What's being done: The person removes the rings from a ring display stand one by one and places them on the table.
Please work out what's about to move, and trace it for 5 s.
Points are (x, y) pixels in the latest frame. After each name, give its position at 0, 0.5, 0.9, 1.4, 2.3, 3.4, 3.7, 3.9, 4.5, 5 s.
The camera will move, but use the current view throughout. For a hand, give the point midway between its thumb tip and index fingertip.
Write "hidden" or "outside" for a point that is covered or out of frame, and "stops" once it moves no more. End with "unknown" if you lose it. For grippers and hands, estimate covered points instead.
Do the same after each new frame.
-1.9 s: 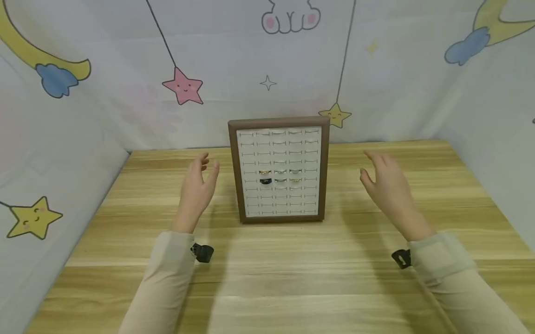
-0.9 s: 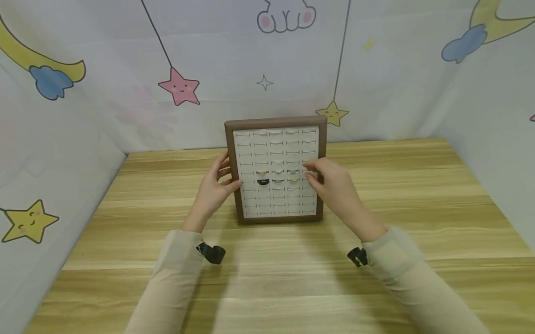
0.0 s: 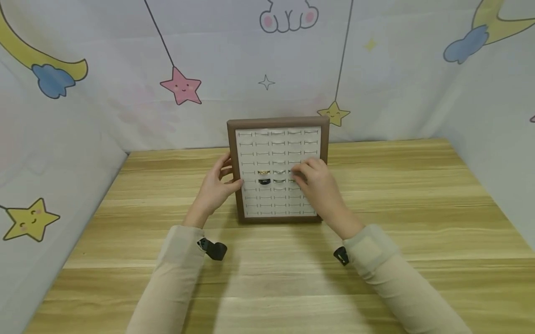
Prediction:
silver ring: (293, 172) (292, 172) (293, 172) (304, 162) (348, 164) (349, 184) stops
right hand: (287, 175) (287, 174) (288, 175) (302, 160) (343, 160) (345, 181) (348, 182) (349, 181) (343, 154) (316, 152)

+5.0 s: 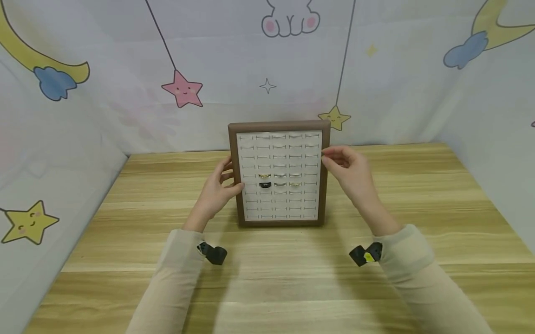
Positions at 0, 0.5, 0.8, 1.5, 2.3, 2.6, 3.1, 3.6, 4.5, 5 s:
gold ring: (295, 185) (295, 185) (295, 185) (293, 185) (294, 185) (294, 183) (318, 160) (353, 167) (361, 187) (359, 188)
right hand: (317, 156) (292, 182) (290, 186) (289, 187) (292, 185) (293, 185) (314, 161) (346, 161) (357, 183) (356, 184)

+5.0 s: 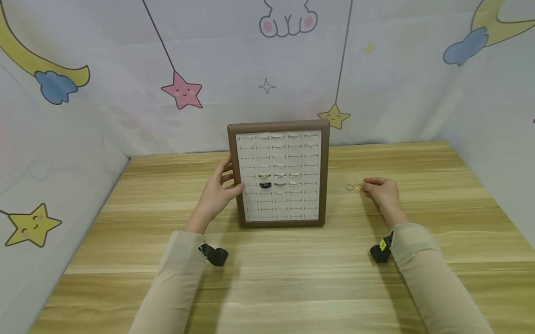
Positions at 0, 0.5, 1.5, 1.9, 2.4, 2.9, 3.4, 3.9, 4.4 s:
right hand: (357, 183) (359, 169) (300, 161) (284, 175) (276, 177) (274, 179) (276, 179) (278, 179) (280, 176)

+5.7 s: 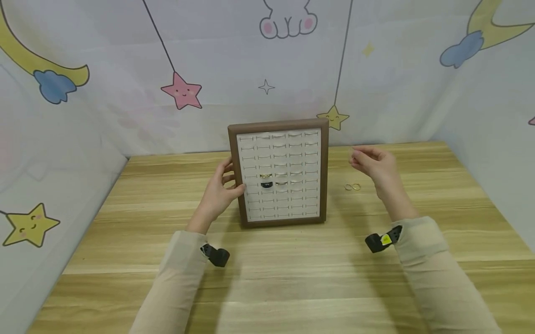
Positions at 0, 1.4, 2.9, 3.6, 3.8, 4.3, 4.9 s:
thin silver ring: (352, 159) (367, 187) stops
right hand: (345, 152) (363, 184) (312, 159) (276, 185) stops

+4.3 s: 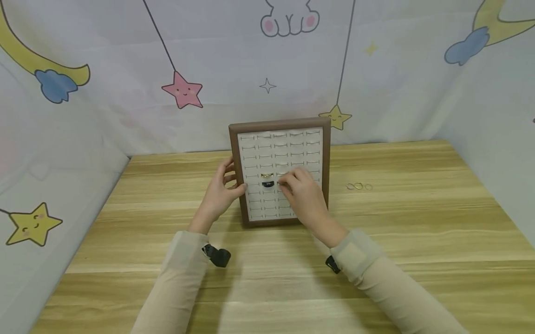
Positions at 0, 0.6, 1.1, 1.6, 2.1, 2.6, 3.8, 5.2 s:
dark silver ring: (280, 183) (280, 183) (283, 181) (300, 163) (334, 149) (359, 156) (376, 186) hidden
right hand: (275, 185) (276, 185) (278, 181) (297, 162) (331, 144) (353, 152) (372, 183) (347, 147)

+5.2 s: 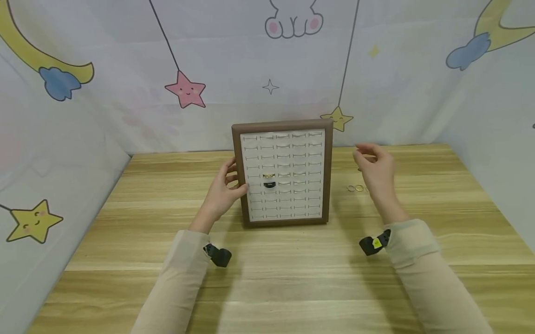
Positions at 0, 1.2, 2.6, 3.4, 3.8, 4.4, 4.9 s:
gold patterned ring: (268, 175) (268, 175) (266, 176) (303, 153) (344, 143) (378, 174) (388, 187)
right hand: (348, 149) (268, 177) (264, 178) (301, 153) (341, 142) (371, 165) (380, 183)

